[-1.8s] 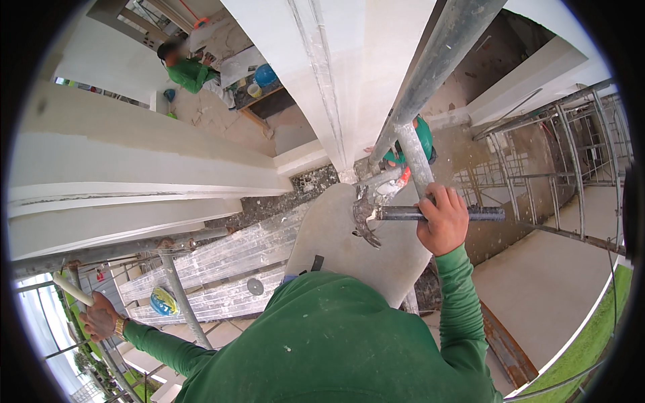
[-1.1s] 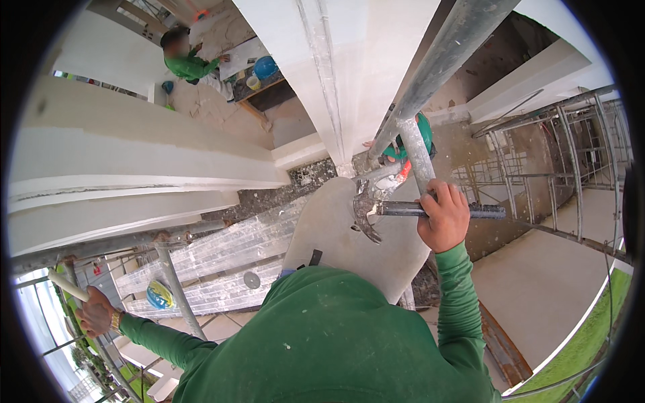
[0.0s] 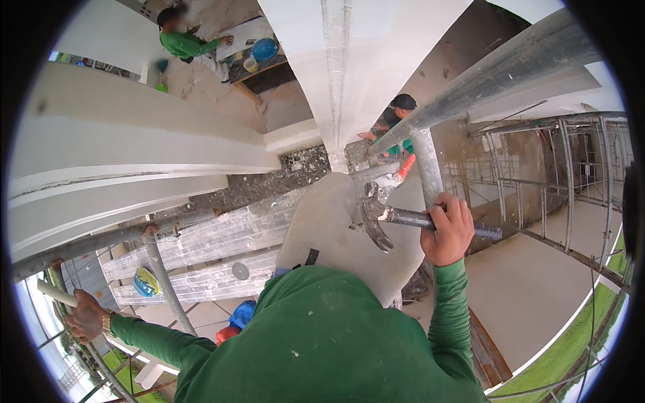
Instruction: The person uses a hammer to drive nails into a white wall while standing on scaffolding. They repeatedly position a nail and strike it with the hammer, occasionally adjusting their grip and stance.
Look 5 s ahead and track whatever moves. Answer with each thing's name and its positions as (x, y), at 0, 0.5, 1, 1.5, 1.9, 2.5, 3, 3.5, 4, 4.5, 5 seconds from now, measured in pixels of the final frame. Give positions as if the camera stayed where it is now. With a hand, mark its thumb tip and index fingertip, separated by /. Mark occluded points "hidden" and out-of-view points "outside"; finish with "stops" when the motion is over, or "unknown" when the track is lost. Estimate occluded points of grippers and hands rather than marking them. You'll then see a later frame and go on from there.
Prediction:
claw hammer with black handle: (418, 220) (415, 220) (416, 219) (415, 219) (416, 218) (415, 218) (415, 218) (416, 219) (416, 218) (416, 217) (392, 244)
white plastic pipe with nail: (79, 303) (76, 299) (75, 299) (76, 299) (75, 299) (75, 298) (76, 298) (76, 298) (77, 299) (76, 297) (93, 273)
left hand: (76, 294)/(75, 309) (76, 290)/(75, 307) (75, 288)/(75, 306) (75, 288)/(74, 305) (75, 287)/(75, 302) (76, 287)/(77, 306) (75, 289)/(76, 305) (74, 288)/(75, 302) (75, 289)/(77, 304) (74, 289)/(76, 304) (80, 247)/(80, 257)
right hand: (432, 222)/(434, 214) (430, 226)/(431, 216) (431, 225)/(431, 216) (431, 224)/(430, 215) (430, 224)/(429, 215) (430, 224)/(429, 215) (431, 222)/(431, 215) (432, 222)/(431, 215) (432, 222)/(431, 215) (431, 222)/(431, 216) (408, 253)/(410, 246)

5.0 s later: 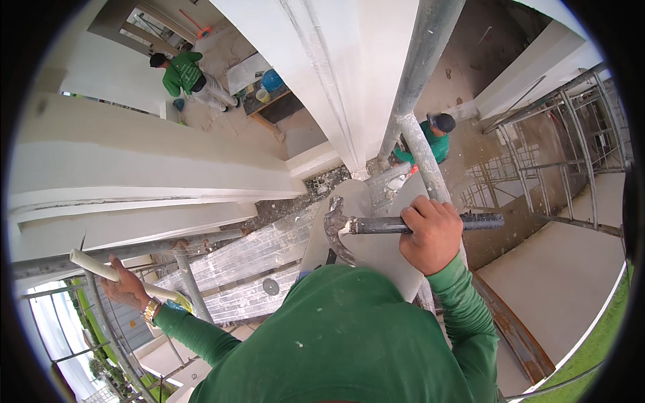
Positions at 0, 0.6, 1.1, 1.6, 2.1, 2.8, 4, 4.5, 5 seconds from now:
claw hammer with black handle: (395, 225) (379, 214) (343, 243) (345, 226) (332, 214) (364, 178) hidden hidden hidden
white plastic pipe with nail: (125, 279) (312, 209) (304, 213) (126, 33) (127, 24) (83, 241) hidden hidden hidden
left hand: (114, 254)/(113, 266) (335, 191)/(331, 192) (315, 203)/(315, 207) (131, 17)/(138, 21) (119, 2)/(156, 9) (79, 215)/(89, 233) unknown
right hand: (413, 233)/(411, 224) (363, 228)/(372, 225) (345, 255)/(347, 246) (347, 244)/(354, 233) (337, 233)/(345, 222) (357, 195)/(369, 200) unknown

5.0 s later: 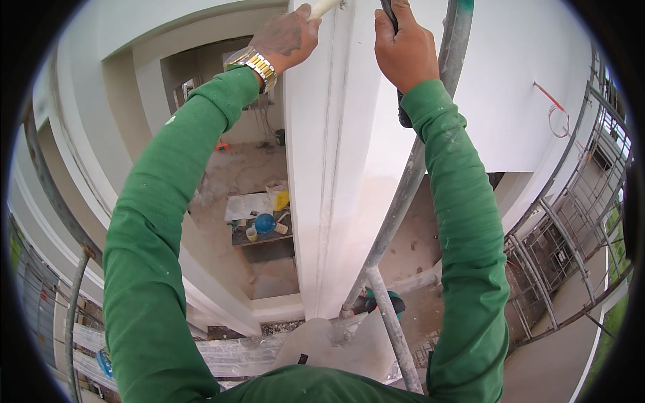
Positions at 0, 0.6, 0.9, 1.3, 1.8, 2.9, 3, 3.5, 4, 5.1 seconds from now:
claw hammer with black handle: (390, 17) (413, 201) (380, 273) (379, 293) (379, 293) (379, 297) (378, 297) (384, 297) (381, 298) (376, 301)
white plastic pipe with nail: (312, 14) (249, 206) (128, 253) (64, 252) (76, 265) (77, 264) (75, 273) (73, 271) (58, 272) (65, 267)
left hand: (317, 20)/(305, 18) (267, 207)/(254, 207) (137, 243)/(134, 256) (67, 258)/(62, 259) (79, 257)/(75, 259) (84, 274)/(75, 270) (82, 276)/(73, 272) (80, 272)/(75, 272) (67, 273)/(64, 268) (76, 268)/(65, 265)
right hand: (385, 18)/outside (406, 197)/(397, 195) (372, 271)/(375, 276) (369, 289)/(371, 292) (369, 291)/(373, 294) (368, 290)/(371, 293) (365, 291)/(369, 293) (373, 292)/(377, 295) (369, 293)/(374, 297) (363, 299)/(374, 301)

